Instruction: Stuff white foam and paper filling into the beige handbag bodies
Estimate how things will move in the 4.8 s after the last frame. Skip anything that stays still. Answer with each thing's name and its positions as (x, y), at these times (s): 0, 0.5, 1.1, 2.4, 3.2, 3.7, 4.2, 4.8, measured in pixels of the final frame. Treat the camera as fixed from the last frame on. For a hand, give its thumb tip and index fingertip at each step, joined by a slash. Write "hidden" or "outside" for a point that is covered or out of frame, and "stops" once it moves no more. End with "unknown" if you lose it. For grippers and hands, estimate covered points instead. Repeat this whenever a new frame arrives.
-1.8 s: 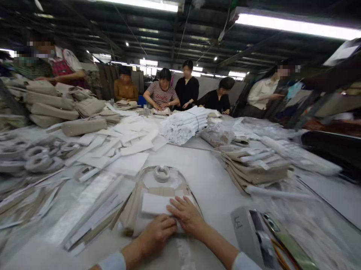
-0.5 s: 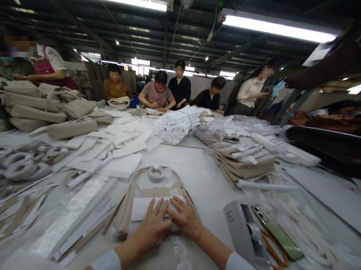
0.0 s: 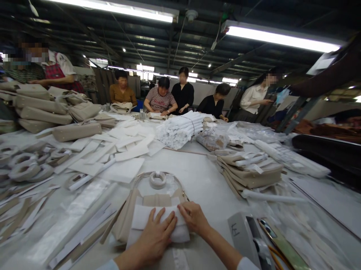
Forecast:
translucent plastic strip: (179, 244) (172, 190) (176, 201) outside outside outside outside outside
left hand: (165, 237)/(178, 218) (168, 231)/(178, 219) (164, 236)/(179, 217) (162, 238)/(181, 225) (165, 240)/(181, 233) (177, 241)/(181, 230) (171, 239)/(180, 230) (169, 240)/(179, 232)
right hand: (181, 205)/(177, 206) (172, 176)/(171, 176) (176, 169)/(175, 172) (189, 237)/(182, 238) (180, 237)/(177, 226) (188, 234)/(178, 226) (187, 230)/(177, 223) outside

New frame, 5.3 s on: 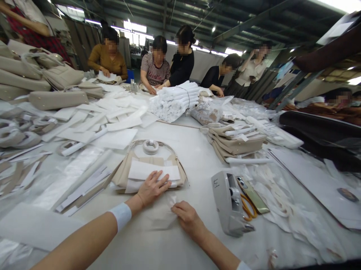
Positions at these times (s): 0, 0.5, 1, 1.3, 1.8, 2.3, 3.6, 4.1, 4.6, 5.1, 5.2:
translucent plastic strip: (168, 214) (178, 241) (175, 191) (173, 175) (172, 170) (174, 173) (176, 174) (175, 176) (176, 177) (179, 181) (179, 181)
left hand: (163, 188)/(172, 183) (164, 191)/(171, 187) (163, 198)/(169, 193) (168, 192)/(168, 182) (166, 182)/(170, 182) (172, 187)/(175, 180) (175, 191)/(176, 182) (171, 188)/(176, 183) (172, 189)/(176, 184) (177, 195)/(178, 182) (178, 201)/(178, 182)
right hand: (177, 211)/(169, 209) (175, 219)/(172, 218) (174, 185)/(171, 184) (176, 178)/(171, 177) (171, 166)/(172, 167) (173, 168)/(177, 170) (172, 167)/(172, 169) (173, 172)/(175, 171) (173, 175)/(175, 172) (177, 153)/(180, 156) (187, 152)/(185, 154)

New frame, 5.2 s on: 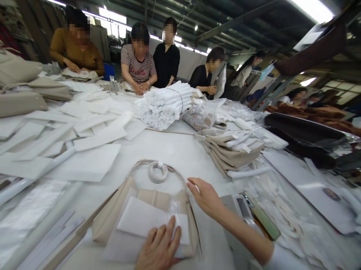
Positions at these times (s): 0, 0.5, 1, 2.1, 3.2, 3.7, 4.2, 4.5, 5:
beige handbag with white foam wrapping: (146, 220) (148, 214) (156, 221) (164, 226) (160, 228) (156, 222) stops
translucent plastic strip: (179, 221) (177, 217) (182, 223) (186, 224) stops
left hand: (181, 256)/(179, 227) (161, 250)/(168, 229) (106, 242)/(113, 229) outside/(116, 243) outside/(145, 239) outside outside outside unknown
right hand: (188, 182)/(185, 181) (164, 254)/(170, 228) (181, 250)/(178, 231) (142, 264)/(138, 235) outside/(141, 241) unknown

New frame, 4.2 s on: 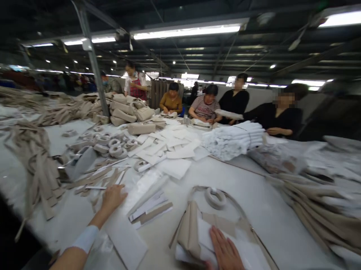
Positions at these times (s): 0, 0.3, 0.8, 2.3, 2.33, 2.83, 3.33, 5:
translucent plastic strip: hidden (132, 182) (165, 191) (181, 213) (181, 212) (197, 231) outside hidden
left hand: (129, 191)/(127, 188) (135, 172)/(134, 176) (177, 169)/(175, 167) (147, 160)/(147, 157) (147, 160)/(147, 157) (155, 168)/(155, 166) outside outside
right hand: (211, 257)/(214, 233) (212, 260)/(214, 233) (193, 210)/(195, 183) outside outside outside unknown

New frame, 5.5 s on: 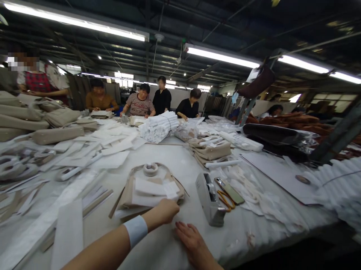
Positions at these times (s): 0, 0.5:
translucent plastic strip: (177, 232) (172, 213)
left hand: (173, 217)/(175, 215) (120, 223)/(127, 195)
right hand: (190, 243)/(174, 232) (179, 224)/(171, 216)

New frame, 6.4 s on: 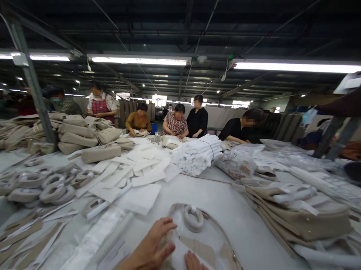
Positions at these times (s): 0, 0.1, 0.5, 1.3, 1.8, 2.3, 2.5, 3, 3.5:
beige handbag with white foam wrapping: hidden (197, 268) outside outside outside outside outside outside outside
translucent plastic strip: (178, 224) (172, 230) (172, 230) (172, 230) (172, 230) (172, 230) (172, 230) (171, 223) (161, 238)
left hand: (171, 238)/(174, 222) (168, 265)/(172, 242) outside/(162, 259) outside/(176, 265) outside/(169, 257) outside/(177, 263) outside/(178, 266) outside/(176, 263) outside/(174, 266)

